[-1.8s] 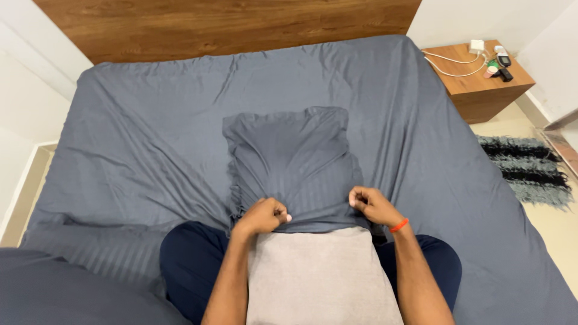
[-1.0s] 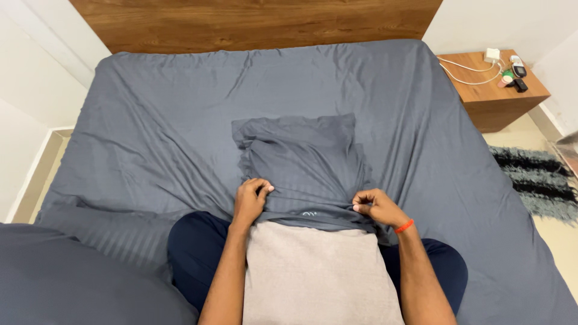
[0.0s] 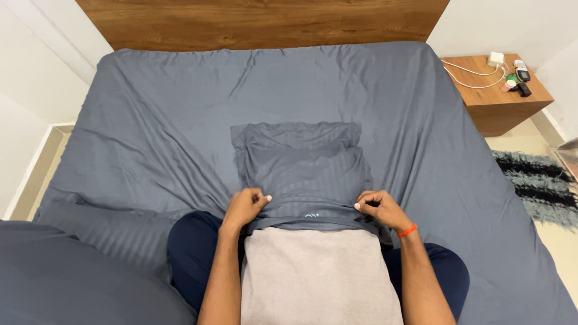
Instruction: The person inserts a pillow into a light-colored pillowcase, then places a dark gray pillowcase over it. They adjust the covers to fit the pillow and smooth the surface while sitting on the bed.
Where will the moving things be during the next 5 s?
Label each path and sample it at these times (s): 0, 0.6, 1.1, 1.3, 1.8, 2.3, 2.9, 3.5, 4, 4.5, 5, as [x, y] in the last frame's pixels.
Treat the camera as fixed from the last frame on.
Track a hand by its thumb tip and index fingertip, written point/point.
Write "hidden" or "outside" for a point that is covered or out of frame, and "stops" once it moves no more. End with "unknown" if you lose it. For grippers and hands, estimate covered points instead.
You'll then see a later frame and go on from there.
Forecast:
dark gray pillowcase: [304, 178] [304, 182] [306, 182] [305, 179] [305, 183] [307, 187] [366, 117] [296, 136] [293, 134] [298, 142] [296, 150]
light beige pillow: [316, 271] [316, 271] [316, 271] [316, 271] [316, 271] [315, 275] [388, 245] [286, 224] [297, 221] [304, 230] [298, 237]
left hand: [273, 199]/[261, 205] [302, 217]/[290, 217] [290, 204]/[284, 207] [256, 197]/[262, 186] [248, 215]/[255, 213] [262, 193]/[250, 188] [268, 186]/[260, 178] [254, 176]/[252, 175] [265, 188]/[245, 161] [279, 187]/[276, 157] [277, 201]/[281, 195]
right hand: [355, 203]/[357, 208] [344, 201]/[347, 204] [355, 207]/[354, 209] [366, 203]/[360, 192] [365, 199]/[363, 198] [358, 201]/[366, 196] [388, 121]/[409, 83] [263, 150]/[276, 117] [350, 199]/[356, 186] [342, 196]/[348, 167] [342, 221]/[348, 224]

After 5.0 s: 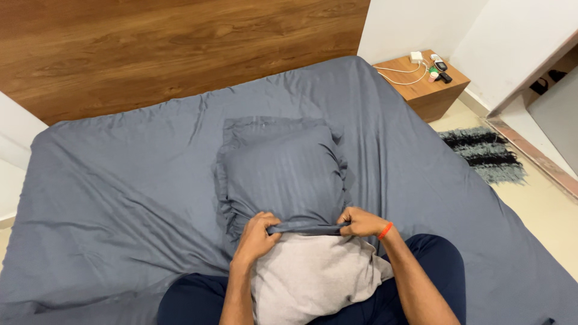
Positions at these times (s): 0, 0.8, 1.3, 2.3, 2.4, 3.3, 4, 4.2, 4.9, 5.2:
dark gray pillowcase: [282, 176] [280, 177] [281, 182] [281, 190] [282, 191] [281, 193] [282, 193] [279, 194] [285, 191] [287, 192]
light beige pillow: [312, 262] [304, 272] [303, 273] [307, 277] [307, 278] [309, 278] [306, 282] [305, 279] [310, 278] [312, 277]
left hand: [278, 232]/[280, 224] [257, 224]/[256, 224] [266, 219]/[263, 218] [267, 231]/[258, 216] [266, 227]/[260, 220] [263, 221]/[257, 228] [253, 204]/[251, 203] [263, 216]/[258, 223] [251, 222]/[249, 207] [249, 213]/[248, 210]
right hand: [344, 232]/[351, 234] [344, 213]/[342, 214] [323, 207]/[323, 204] [325, 212]/[326, 197] [321, 208]/[322, 198] [324, 206]/[332, 213] [319, 201]/[324, 204] [316, 195]/[321, 197] [326, 206]/[322, 189] [327, 186]/[328, 183]

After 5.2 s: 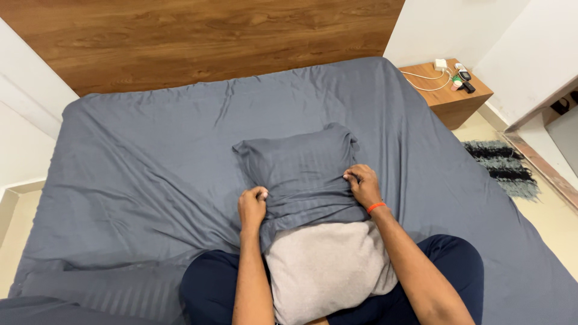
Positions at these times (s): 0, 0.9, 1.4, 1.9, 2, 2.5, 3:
dark gray pillowcase: [304, 178] [312, 170] [338, 126] [333, 93] [319, 114] [310, 141] [304, 156]
light beige pillow: [327, 258] [325, 251] [361, 219] [349, 201] [334, 207] [322, 213] [323, 229]
left hand: [265, 195]/[264, 192] [258, 180]/[268, 176] [289, 186]/[293, 185] [273, 179]/[273, 171] [280, 184]/[274, 175] [285, 183]/[274, 160] [301, 194]/[287, 205]
right hand: [345, 175]/[346, 173] [304, 179]/[329, 157] [348, 153]/[363, 134] [383, 129]/[382, 126] [367, 153]/[371, 154] [349, 179]/[348, 174] [355, 190]/[352, 193]

